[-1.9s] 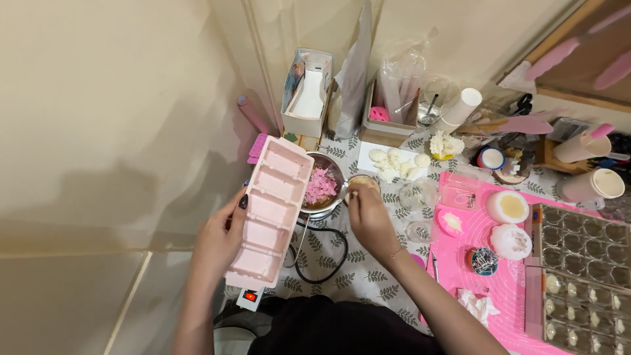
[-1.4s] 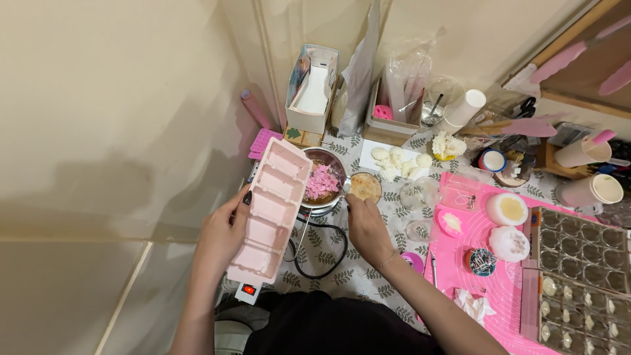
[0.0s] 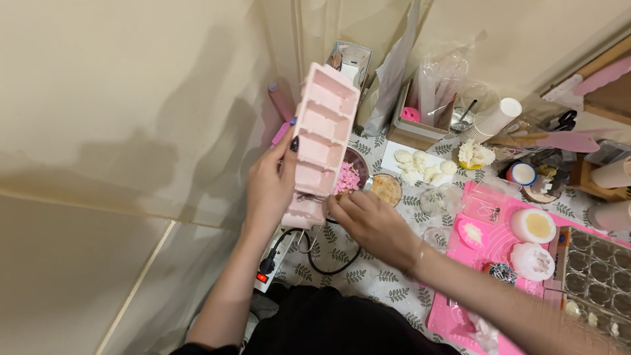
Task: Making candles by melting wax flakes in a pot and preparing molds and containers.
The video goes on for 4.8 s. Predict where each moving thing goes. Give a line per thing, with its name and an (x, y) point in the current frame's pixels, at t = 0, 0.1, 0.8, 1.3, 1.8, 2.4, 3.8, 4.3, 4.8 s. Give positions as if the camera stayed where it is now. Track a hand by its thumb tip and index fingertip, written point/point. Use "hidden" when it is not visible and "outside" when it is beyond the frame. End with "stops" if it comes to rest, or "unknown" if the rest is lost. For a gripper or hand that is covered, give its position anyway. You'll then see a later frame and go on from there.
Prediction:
pale pink silicone bar mold: (319, 143) (327, 142) (310, 107) (304, 103) (303, 100) (300, 104) (343, 105) stops
metal spoon: (317, 198) (322, 198) (330, 167) (326, 162) (328, 174) (345, 176) (319, 188) (316, 191) (314, 191)
left hand: (291, 149)/(291, 126) (300, 143)/(302, 123) (285, 132)/(279, 104) (295, 131)/(275, 113) (298, 136)/(277, 118) (293, 138)/(274, 121) (331, 153)/(309, 128) stops
right hand: (349, 217)/(333, 194) (353, 212)/(338, 191) (356, 184)/(338, 160) (340, 177)/(332, 153) (345, 184)/(341, 178) (364, 192)/(359, 184) (325, 199)/(319, 192) (321, 199)/(316, 192) (319, 200)/(315, 192)

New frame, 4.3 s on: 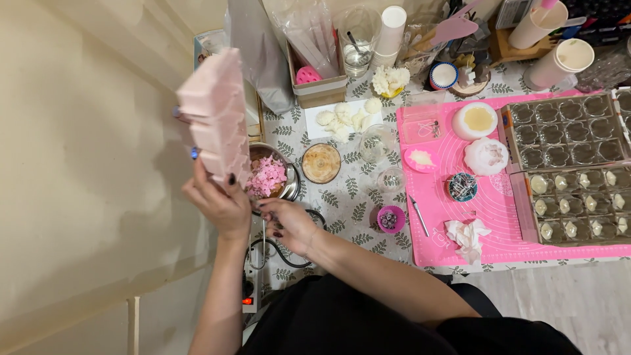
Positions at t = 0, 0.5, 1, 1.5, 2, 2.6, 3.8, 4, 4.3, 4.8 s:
pale pink silicone bar mold: (218, 122) (215, 124) (213, 124) (205, 123) (150, 153) (246, 211) (255, 224) (230, 209) (190, 194) (183, 213)
metal spoon: (255, 206) (254, 206) (252, 204) (251, 203) (243, 204) (395, 166) (304, 246) (279, 226) (242, 202) (266, 188)
left hand: (228, 176)/(197, 160) (226, 175)/(195, 161) (224, 174)/(193, 161) (215, 177)/(187, 164) (164, 198)/(147, 189) (211, 232)/(240, 215) (251, 262)/(229, 249) (225, 243)/(204, 233) (184, 221)/(170, 214) (158, 240)/(174, 233)
right hand: (263, 212)/(257, 207) (262, 213)/(255, 207) (264, 212)/(257, 207) (265, 210)/(258, 205) (260, 216)/(251, 212) (413, 192)/(405, 180) (325, 256)/(325, 253) (295, 238)/(297, 235) (256, 212)/(262, 210) (280, 192)/(284, 188)

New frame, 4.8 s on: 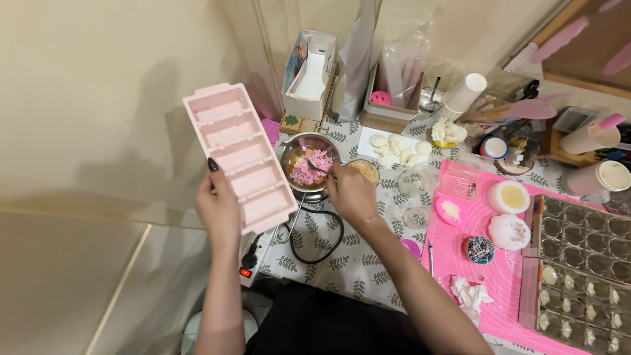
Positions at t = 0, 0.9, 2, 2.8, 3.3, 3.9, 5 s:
pale pink silicone bar mold: (240, 158) (317, 288) (366, 252) (366, 252) (366, 252) (366, 252) (357, 254)
metal spoon: (318, 169) (344, 172) (344, 172) (344, 172) (340, 177) (348, 169) (358, 245)
crumpled white tissue: (470, 298) hidden (419, 269) (407, 255) (276, 263) (290, 251) (322, 296)
left hand: (216, 170)/(225, 171) (303, 271)/(296, 275) (412, 288)/(408, 255) (423, 278)/(418, 254) (248, 250)/(270, 253) (309, 238)/(301, 226) (339, 292)/(326, 284)
right hand: (331, 177)/(334, 174) (400, 183)/(403, 170) (440, 281)/(430, 267) (427, 265)/(412, 259) (366, 206)/(358, 180) (366, 177)/(364, 171) (378, 246)/(375, 246)

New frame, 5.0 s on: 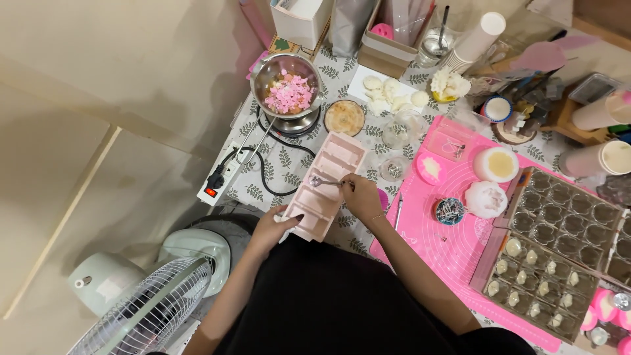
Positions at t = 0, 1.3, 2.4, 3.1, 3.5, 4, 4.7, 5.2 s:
pale pink silicone bar mold: (324, 187) (281, 143) (267, 119) (275, 124) (283, 134) (270, 130) (271, 146) (276, 192)
metal spoon: (330, 182) (297, 125) (267, 63) (276, 64) (278, 65) (270, 83) (287, 61) (296, 76)
crumpled white tissue: (284, 223) (216, 158) (213, 155) (217, 160) (216, 172) (212, 165) (192, 185) (227, 221)
left hand: (298, 219)/(289, 212) (234, 153)/(254, 138) (224, 135)/(231, 143) (228, 139)/(235, 149) (230, 151)/(236, 159) (223, 145)/(231, 152) (207, 166)/(223, 162) (244, 212)/(253, 189)
right hand: (345, 182)/(343, 182) (321, 126)/(315, 120) (290, 63)/(286, 61) (294, 63)/(293, 61) (300, 59)/(296, 57) (288, 77)/(286, 76) (306, 67)/(306, 64) (310, 86)/(311, 79)

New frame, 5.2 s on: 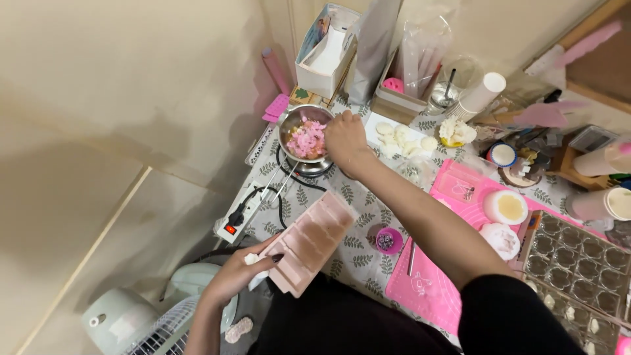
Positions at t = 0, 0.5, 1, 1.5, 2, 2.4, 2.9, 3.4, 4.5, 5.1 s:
pale pink silicone bar mold: (310, 244) (325, 245) (344, 226) (335, 224) stops
metal spoon: (323, 129) (331, 133) (333, 136) (328, 137) (328, 130) (331, 133) (332, 134) (319, 126) (308, 130) (309, 133)
crumpled white tissue: (255, 270) (276, 278) (308, 281) (219, 225) (269, 187) (270, 186) (273, 183) stops
left hand: (273, 262)/(280, 237) (291, 269)/(294, 244) (320, 266)/(306, 235) (220, 207)/(227, 199) (281, 191)/(268, 172) (284, 191)/(281, 184) (289, 184)/(280, 179) stops
right hand: (336, 138)/(337, 132) (337, 132)/(339, 131) (344, 129)/(339, 128) (339, 134)/(336, 133) (338, 124)/(335, 122) (343, 126)/(338, 129) (342, 130)/(336, 135) (334, 125)/(330, 122) (321, 135)/(316, 130) (323, 134)/(319, 130)

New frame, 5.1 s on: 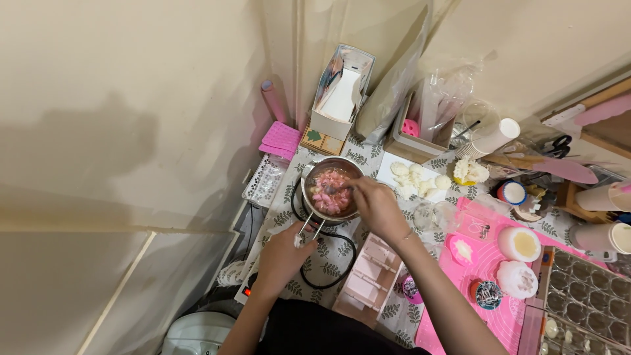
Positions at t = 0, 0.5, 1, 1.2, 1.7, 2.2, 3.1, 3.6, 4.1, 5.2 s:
metal spoon: (339, 188) (347, 186) (357, 187) (351, 181) (339, 180) (353, 207) (337, 187) (348, 199) (351, 201) (358, 197)
left hand: (315, 244)/(308, 234) (315, 243)/(308, 228) (312, 239)/(306, 222) (313, 242)/(307, 222) (306, 244)/(302, 223) (304, 245)/(294, 219) stops
right hand: (356, 190)/(349, 184) (360, 185)/(353, 182) (367, 189)/(360, 184) (361, 185)/(354, 180) (349, 186)/(341, 179) (358, 215)/(356, 208) (349, 198)/(346, 190) (353, 211)/(351, 204) (360, 214)/(355, 205) (364, 206)/(361, 197)

